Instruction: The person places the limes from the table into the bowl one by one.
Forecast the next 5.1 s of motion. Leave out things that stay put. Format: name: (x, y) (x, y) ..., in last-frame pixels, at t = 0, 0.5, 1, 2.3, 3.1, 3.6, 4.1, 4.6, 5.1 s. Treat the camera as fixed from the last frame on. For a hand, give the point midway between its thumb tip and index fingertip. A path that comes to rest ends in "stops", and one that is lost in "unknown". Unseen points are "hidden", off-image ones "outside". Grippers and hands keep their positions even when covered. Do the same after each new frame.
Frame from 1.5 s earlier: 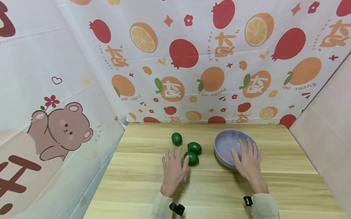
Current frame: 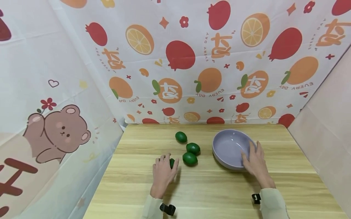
green lime: (171, 163) (171, 163) (171, 164) (171, 164) (176, 157) (183, 147) (193, 140) (204, 135) (213, 133)
left hand: (165, 157) (164, 158) (163, 160) (165, 161) (169, 154) (176, 144) (187, 137) (198, 133) (207, 132)
right hand: (238, 147) (243, 151) stops

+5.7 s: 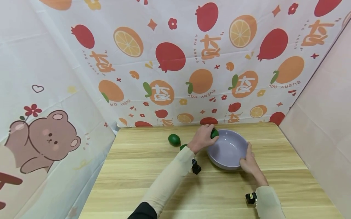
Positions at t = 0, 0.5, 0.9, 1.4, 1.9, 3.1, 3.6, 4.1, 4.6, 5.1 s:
green lime: (214, 134) (218, 137) (220, 139) (220, 142) (221, 145) (221, 147) stops
left hand: (208, 134) (212, 137) (214, 138) (215, 142) (215, 145) (215, 147) (216, 144) (208, 136) (195, 135) (189, 140)

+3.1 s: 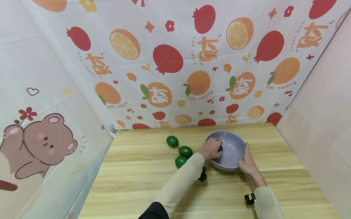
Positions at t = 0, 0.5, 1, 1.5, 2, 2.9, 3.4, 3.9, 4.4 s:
green lime: (182, 161) (182, 161) (182, 161) (182, 161) (182, 161) (182, 161) (182, 161) (185, 165) (185, 168)
left hand: (213, 149) (214, 145) (207, 137) (194, 137) (187, 142) (180, 156) (179, 161) (179, 164) (179, 168)

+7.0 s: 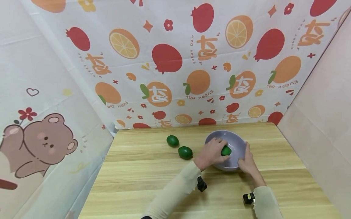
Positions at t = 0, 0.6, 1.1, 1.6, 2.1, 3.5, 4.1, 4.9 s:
green lime: (225, 151) (227, 155) (227, 157) (227, 157) (225, 159) stops
left hand: (220, 152) (221, 157) (221, 158) (221, 158) (219, 159) (214, 146) (197, 141) (182, 146)

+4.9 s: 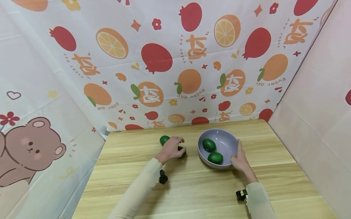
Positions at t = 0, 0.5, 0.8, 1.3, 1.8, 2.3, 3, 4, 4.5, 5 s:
green lime: (180, 151) (181, 151) (180, 152) (180, 152) (180, 152) (182, 148) (187, 138) (209, 136) (219, 138) (225, 142)
left hand: (175, 146) (175, 150) (174, 152) (173, 154) (173, 154) (174, 149) (181, 138) (203, 136) (213, 138) (219, 142)

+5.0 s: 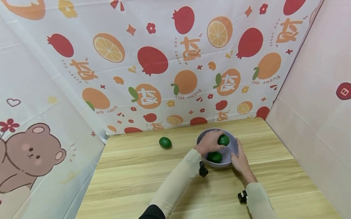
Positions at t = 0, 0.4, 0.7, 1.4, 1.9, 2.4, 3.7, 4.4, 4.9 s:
green lime: (223, 141) (225, 143) (226, 144) (227, 147) (226, 148) (226, 149) stops
left hand: (217, 141) (219, 143) (220, 144) (220, 146) (219, 147) (219, 150) (216, 141) (199, 134) (185, 133)

